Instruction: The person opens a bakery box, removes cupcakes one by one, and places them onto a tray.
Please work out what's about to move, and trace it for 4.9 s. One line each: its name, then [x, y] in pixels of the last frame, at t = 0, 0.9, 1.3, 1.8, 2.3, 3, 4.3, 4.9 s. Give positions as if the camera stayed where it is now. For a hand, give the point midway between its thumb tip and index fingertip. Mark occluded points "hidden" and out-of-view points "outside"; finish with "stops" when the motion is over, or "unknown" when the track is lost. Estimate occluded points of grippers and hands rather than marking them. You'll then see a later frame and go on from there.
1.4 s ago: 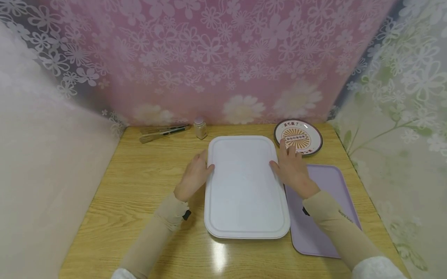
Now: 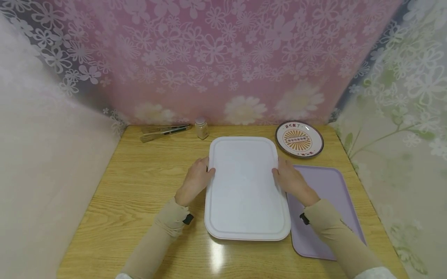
white rectangular box lid: [246, 186] [243, 181] [237, 177] [227, 174] [215, 171] [197, 168] [163, 169] [152, 177]
left hand: [218, 165] [214, 161] [210, 155] [200, 153] [187, 149] [169, 146] [135, 148] [124, 155]
right hand: [281, 162] [280, 154] [274, 150] [264, 149] [254, 143] [235, 141] [199, 153] [189, 164]

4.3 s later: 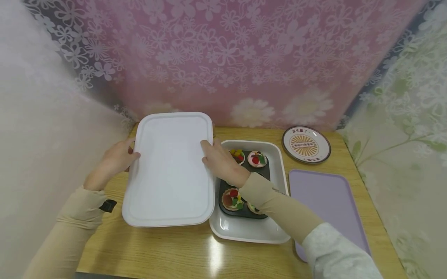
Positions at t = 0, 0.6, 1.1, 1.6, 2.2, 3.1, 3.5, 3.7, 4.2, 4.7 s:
white rectangular box lid: [172, 167] [160, 174] [157, 181] [159, 187] [163, 192] [165, 194] stops
left hand: [145, 145] [134, 151] [133, 159] [135, 165] [140, 172] [143, 173] [143, 173] [143, 173] [145, 174] [146, 169]
right hand: [207, 153] [196, 163] [193, 173] [193, 178] [192, 183] [194, 190] [194, 189] [193, 187] [193, 185] [193, 170]

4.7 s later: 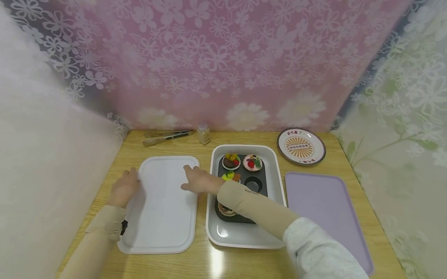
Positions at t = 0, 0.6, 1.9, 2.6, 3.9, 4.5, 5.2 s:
pink-frosted cupcake with red berry: [253, 163] [253, 163] [253, 163] [252, 162] [252, 162] [252, 159] [263, 147]
left hand: [141, 176] [189, 151] [220, 162] stops
right hand: [188, 176] [225, 141] [254, 160] [253, 162] [253, 163] [252, 160] [262, 146]

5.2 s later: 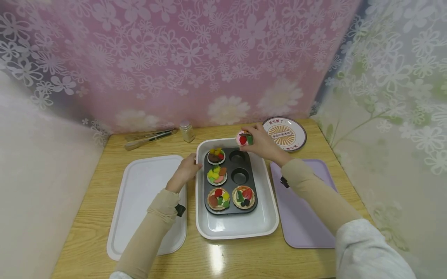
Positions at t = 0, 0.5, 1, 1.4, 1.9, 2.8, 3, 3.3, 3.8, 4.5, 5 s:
pink-frosted cupcake with red berry: [245, 139] [265, 142] [276, 153] [282, 160] [282, 164] stops
right hand: [245, 138] [265, 141] [276, 151] [283, 158] [283, 162] [284, 164] [284, 163] [284, 162] [275, 148] [248, 173] [245, 187]

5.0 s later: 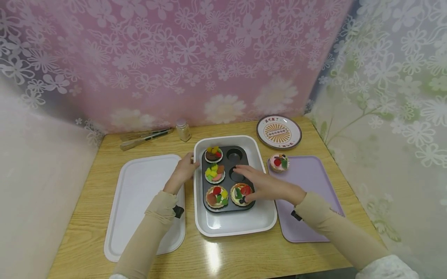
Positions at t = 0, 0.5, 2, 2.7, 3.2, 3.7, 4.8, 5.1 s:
cream cupcake with strawberry and dark berries: [242, 195] [242, 195] [242, 195] [242, 192] [254, 162] [284, 150] [306, 157] [305, 159]
right hand: [243, 184] [244, 194] [243, 198] [242, 194] [255, 164] [286, 150] [307, 156] [307, 158]

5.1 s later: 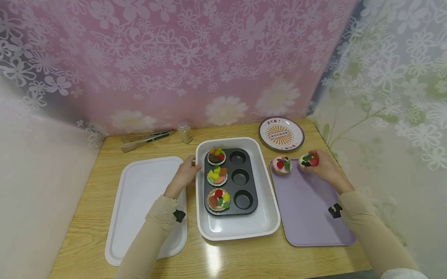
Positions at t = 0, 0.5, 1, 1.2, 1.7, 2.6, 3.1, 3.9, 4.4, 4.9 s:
right hand: [310, 160] [310, 160] [308, 158] [309, 149] [285, 136] [230, 165] [218, 184] [216, 198] [217, 205] [219, 206]

